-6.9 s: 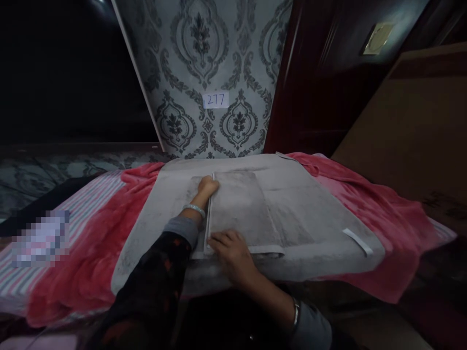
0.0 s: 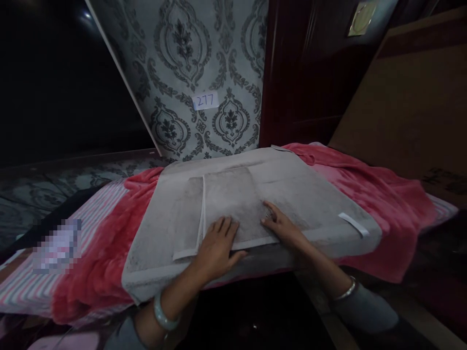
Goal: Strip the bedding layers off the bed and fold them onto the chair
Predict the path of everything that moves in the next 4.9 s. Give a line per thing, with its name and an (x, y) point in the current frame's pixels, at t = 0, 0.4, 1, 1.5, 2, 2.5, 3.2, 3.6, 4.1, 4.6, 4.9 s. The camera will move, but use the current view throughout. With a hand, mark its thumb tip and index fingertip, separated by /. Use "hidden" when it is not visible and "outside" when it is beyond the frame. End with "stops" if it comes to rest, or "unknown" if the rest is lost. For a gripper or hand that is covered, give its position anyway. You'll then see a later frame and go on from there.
small grey plush cover: (223, 207) (223, 207) (273, 228) (226, 206) (229, 214) (234, 216) (230, 219) (232, 215) (224, 205) stops
left hand: (240, 249)/(237, 222) (217, 239)/(229, 217) (273, 252)/(289, 247) (217, 225)/(217, 218) (228, 237)/(224, 232) (241, 248)/(239, 244) (234, 252)/(241, 252) (234, 252)/(237, 255) (235, 244)/(241, 250) (225, 230)/(222, 211) (205, 227)/(202, 213)
right hand: (261, 219)/(260, 202) (257, 207)/(257, 196) unknown

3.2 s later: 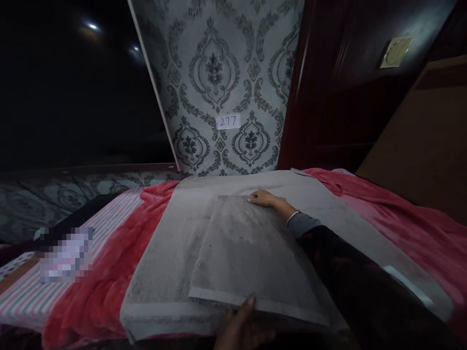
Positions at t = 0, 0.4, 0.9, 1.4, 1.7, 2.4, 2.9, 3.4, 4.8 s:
small grey plush cover: (248, 251) (251, 248) (244, 236) stops
left hand: (251, 295)/(257, 295) (251, 296)/(252, 297) (254, 287)/(260, 295) (240, 262)/(237, 238) (218, 255)/(215, 237) (200, 247)/(199, 236) (203, 285)/(203, 246) (199, 286)/(204, 253) (219, 254)/(224, 231)
right hand: (247, 202)/(249, 200) (248, 203)/(249, 200) (231, 208)/(230, 197) (261, 255)/(252, 236) (287, 254)/(286, 233) (296, 249)/(292, 237) (302, 285)/(291, 253) (302, 280)/(295, 261) (278, 257)/(269, 232)

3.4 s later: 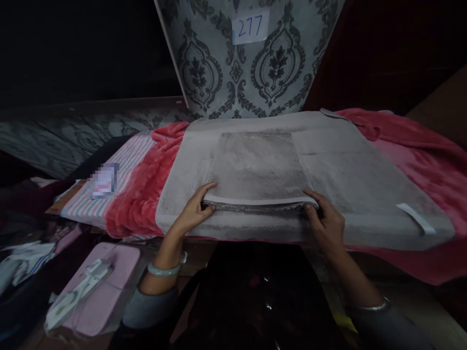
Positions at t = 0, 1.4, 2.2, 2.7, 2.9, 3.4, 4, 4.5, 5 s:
small grey plush cover: (258, 169) (258, 168) (258, 168) (258, 168) (259, 168) (259, 167) (274, 133) (269, 116) (244, 185)
left hand: (213, 206)/(216, 184) (231, 182)/(236, 164) (246, 210)/(248, 187) (250, 207)/(260, 194) (245, 204)/(259, 193) (257, 198)/(260, 195) (269, 116)/(270, 116) (227, 51)/(220, 66) (216, 155)/(208, 162)
right hand: (307, 205)/(304, 193) (289, 186)/(284, 165) (263, 211)/(256, 190) (271, 204)/(259, 198) (271, 203)/(263, 198) (272, 200)/(262, 192) (320, 176)/(315, 172) (332, 153)/(315, 155) (292, 167)/(290, 167)

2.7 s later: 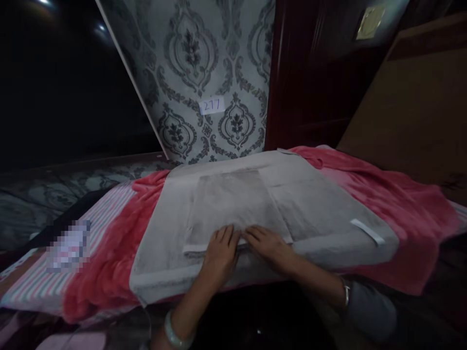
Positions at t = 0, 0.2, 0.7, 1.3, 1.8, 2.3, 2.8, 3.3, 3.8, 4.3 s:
small grey plush cover: (233, 208) (235, 206) (234, 206) (238, 178) (230, 168) (224, 224) (222, 221) (227, 223) stops
left hand: (233, 247)/(240, 231) (227, 245)/(239, 231) (238, 237)/(241, 232) (230, 167)/(232, 166) (192, 131)/(188, 138) (195, 199)/(188, 206) (190, 199)/(183, 193) (210, 209)/(207, 195) (217, 197)/(215, 187) (194, 192)/(192, 189)
right hand: (252, 241)/(240, 236) (251, 240)/(244, 235) (251, 236)/(241, 229) (285, 206)/(283, 202) (283, 190)/(275, 190) (263, 201)/(262, 201) (267, 199)/(266, 190) (249, 219)/(253, 203) (228, 200)/(235, 187) (229, 201)/(235, 187)

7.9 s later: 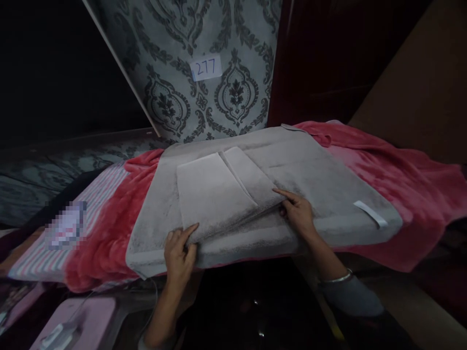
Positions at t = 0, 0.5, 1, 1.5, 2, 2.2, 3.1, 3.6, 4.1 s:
left hand: (191, 241)/(198, 225) (187, 227)/(191, 211) (225, 213)/(229, 194) (221, 167)/(223, 159) (227, 171)/(229, 161) (231, 182)/(235, 171) (236, 166)/(237, 158) (243, 173)/(245, 163) (227, 169)/(225, 158)
right hand: (284, 202)/(272, 190) (266, 196)/(255, 182) (235, 220)/(226, 205) (239, 222)/(226, 206) (237, 220)/(226, 205) (237, 220)/(226, 205) (243, 224)/(233, 211) (242, 228)/(232, 213) unknown

